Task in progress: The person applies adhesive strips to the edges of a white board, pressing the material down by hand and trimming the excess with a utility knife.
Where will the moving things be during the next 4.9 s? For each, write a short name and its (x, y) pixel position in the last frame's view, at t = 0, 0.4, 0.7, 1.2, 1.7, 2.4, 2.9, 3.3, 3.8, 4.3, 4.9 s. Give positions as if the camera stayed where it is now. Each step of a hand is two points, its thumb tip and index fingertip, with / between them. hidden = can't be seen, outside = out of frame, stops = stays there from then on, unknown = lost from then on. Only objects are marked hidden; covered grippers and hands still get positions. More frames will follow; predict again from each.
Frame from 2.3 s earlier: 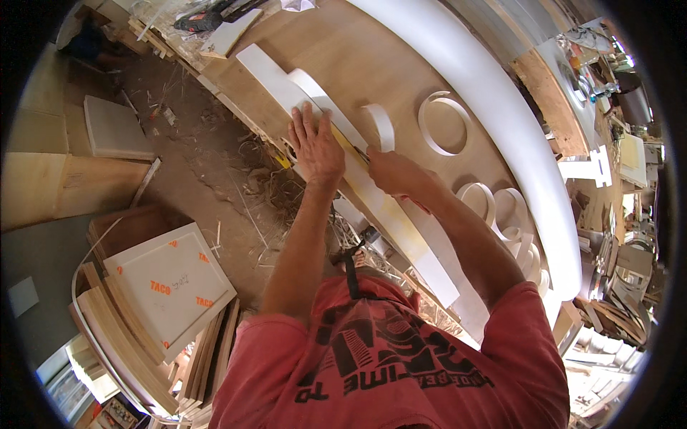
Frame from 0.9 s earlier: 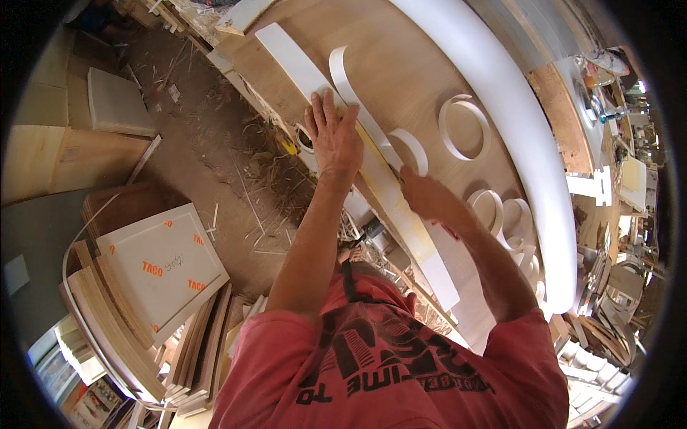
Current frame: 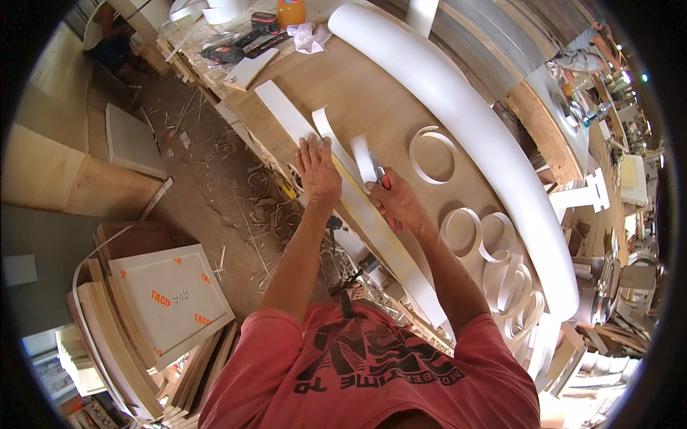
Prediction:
long white board with glue stain: (356, 198) (356, 198) (356, 198) (344, 189) (358, 208) (363, 243) (372, 244) (380, 247) (391, 259) (378, 186) (300, 192)
red utility knife: (384, 182) (442, 98) (468, 177) (407, 254) (409, 243) (388, 266) (408, 275) (417, 290) (423, 297) (415, 272) (589, 302)
narrow curled white edging strip: (356, 161) (410, 44) (445, 161) (449, 183) stops
narrow curled white edging strip: hidden hidden hidden hidden hidden hidden hidden hidden (382, 256) (380, 192) hidden
left hand: (328, 163)/(325, 138) (326, 163)/(319, 138) (336, 164)/(337, 144) (326, 163)/(319, 144) (368, 231)/(364, 221) (359, 237)/(353, 225) (356, 234)/(355, 229) (360, 233)/(369, 230) (356, 222)/(397, 218) (372, 217)/(393, 195) (299, 190)/(316, 190)
right hand: (370, 184)/(374, 186) (423, 72)/(421, 79) (462, 182)/(465, 171) (392, 270)/(404, 240) (404, 248)/(408, 232) (381, 272)/(390, 265) (399, 278)/(402, 270) (406, 293)/(410, 283) (411, 302)/(417, 282) (395, 275)/(401, 279) (636, 296)/(644, 265)

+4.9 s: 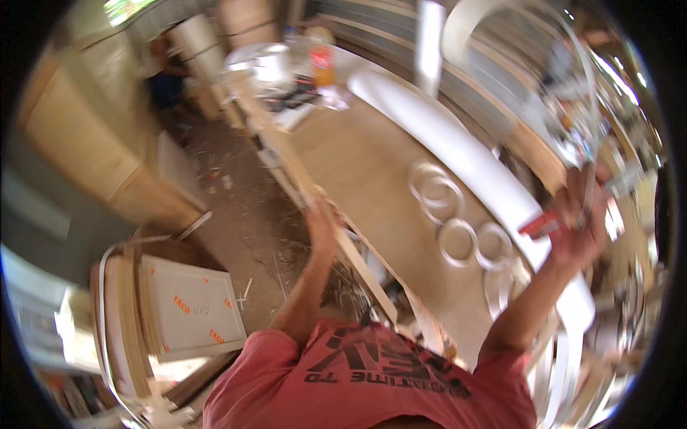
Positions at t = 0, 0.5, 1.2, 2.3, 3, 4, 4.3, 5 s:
long white board with glue stain: (317, 204) (333, 221) (367, 206) (368, 211) (353, 179) stops
red utility knife: (550, 221) (509, 260) (514, 254) (451, 294) (363, 204) (330, 171) (320, 168) (276, 83)
narrow curled white edging strip: (537, 32) (497, 247) (497, 242) stops
wide white laminate sheet: (273, 66) (273, 66) (273, 66) (273, 66) (273, 66) (273, 66) (274, 68) (257, 33)
small white laminate roll: (273, 59) (273, 59) (273, 59) (273, 59) (273, 59) (273, 59) (269, 58) (221, 29)
left hand: (316, 200)/(329, 203) (320, 194)/(332, 198) (373, 197)/(356, 202) (355, 217)/(352, 209) (245, 175)/(249, 178) (261, 67)/(261, 57) (267, 61)/(268, 60) (213, 31)/(222, 29)
right hand: (597, 191)/(590, 164) (500, 268)/(503, 254) (509, 259)/(509, 246) (444, 295)/(454, 285) (359, 207)/(364, 197) (325, 173)/(332, 168) (314, 169)/(322, 165) (267, 82)/(276, 80)

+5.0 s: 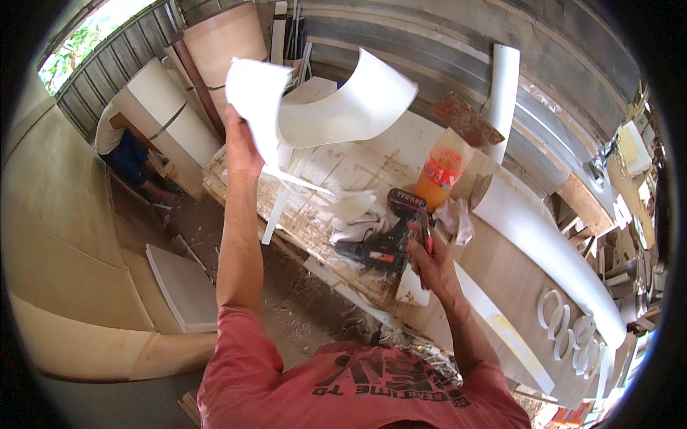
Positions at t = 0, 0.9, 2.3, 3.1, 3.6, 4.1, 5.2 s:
long white board with glue stain: (499, 325) (499, 325) (499, 325) (499, 325) (499, 325) (499, 325) (530, 337)
red utility knife: (426, 245) (510, 230) (620, 336) (563, 373) (524, 386) (544, 391) (559, 349)
wide white laminate sheet: (343, 113) (417, 155) (573, 296) (525, 339) (497, 352) (478, 344) (488, 343)
small white laminate roll: (255, 102) (200, 117) (300, 135) (333, 166) (343, 148) stops
left hand: (231, 106)/(248, 95) (194, 79)/(236, 73) (222, 115)/(256, 111) (381, 189)/(380, 175) (464, 354)/(464, 339) (458, 340)/(458, 321) (469, 330)/(463, 317)
right hand: (412, 244)/(412, 227) (518, 202)/(510, 182) (636, 320)/(634, 315) (580, 358)/(578, 360) (532, 374)/(528, 374) (548, 382)/(546, 377) (559, 354)/(561, 350)

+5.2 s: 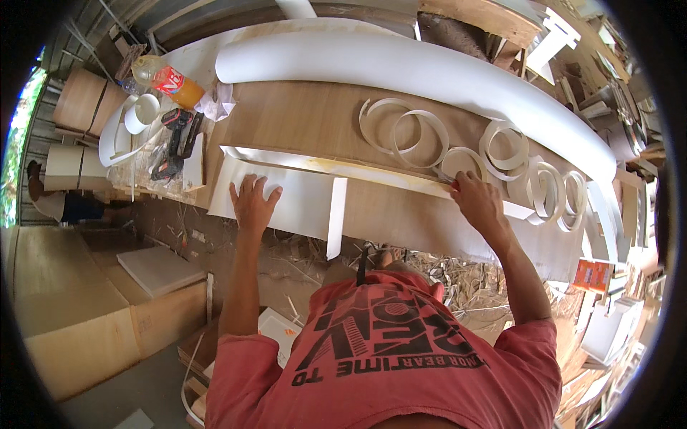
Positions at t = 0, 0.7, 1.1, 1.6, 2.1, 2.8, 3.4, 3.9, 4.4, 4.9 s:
long white board with glue stain: (370, 174) (365, 137) (330, 162) (358, 185) (358, 198) (340, 195) (341, 204) (346, 201) stops
red utility knife: (451, 182) (491, 198) (423, 202) (456, 219) (448, 219) (418, 209) (413, 213) (414, 204) (419, 206) (419, 210)
wide white laminate sheet: (281, 198) (276, 191) (282, 195) (291, 200) (300, 205) stops
left hand: (278, 191)/(263, 180) (286, 189)/(270, 174) (294, 186)/(276, 169) (273, 183)/(261, 170) (261, 193)/(243, 190) (265, 193)/(247, 189) (263, 192)/(249, 185) (267, 189)/(248, 184) (269, 188)/(247, 185) unknown
right hand: (455, 190)/(459, 184) (480, 209)/(489, 207) (414, 215)/(428, 215) (449, 227)/(461, 226) (446, 227)/(454, 223) (420, 216)/(423, 207) (414, 218)/(420, 213) (416, 209)/(420, 204) (415, 214)/(420, 201) (416, 222)/(416, 198)

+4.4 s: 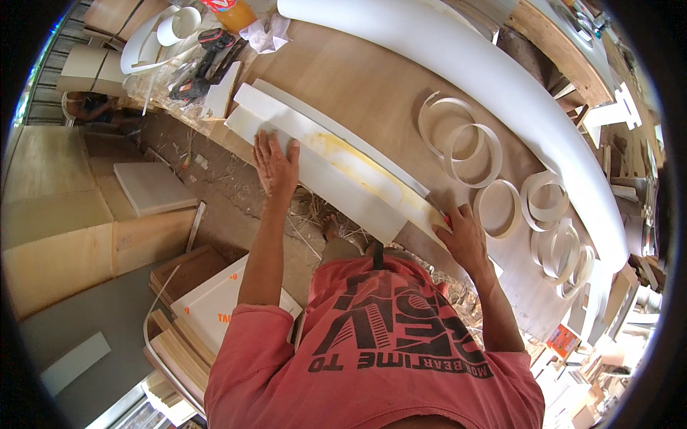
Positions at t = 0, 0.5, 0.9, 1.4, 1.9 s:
red utility knife: (445, 220) (443, 223) (439, 232) stops
right hand: (439, 226)/(448, 215) (436, 234)/(445, 210) (433, 243)/(442, 215) stops

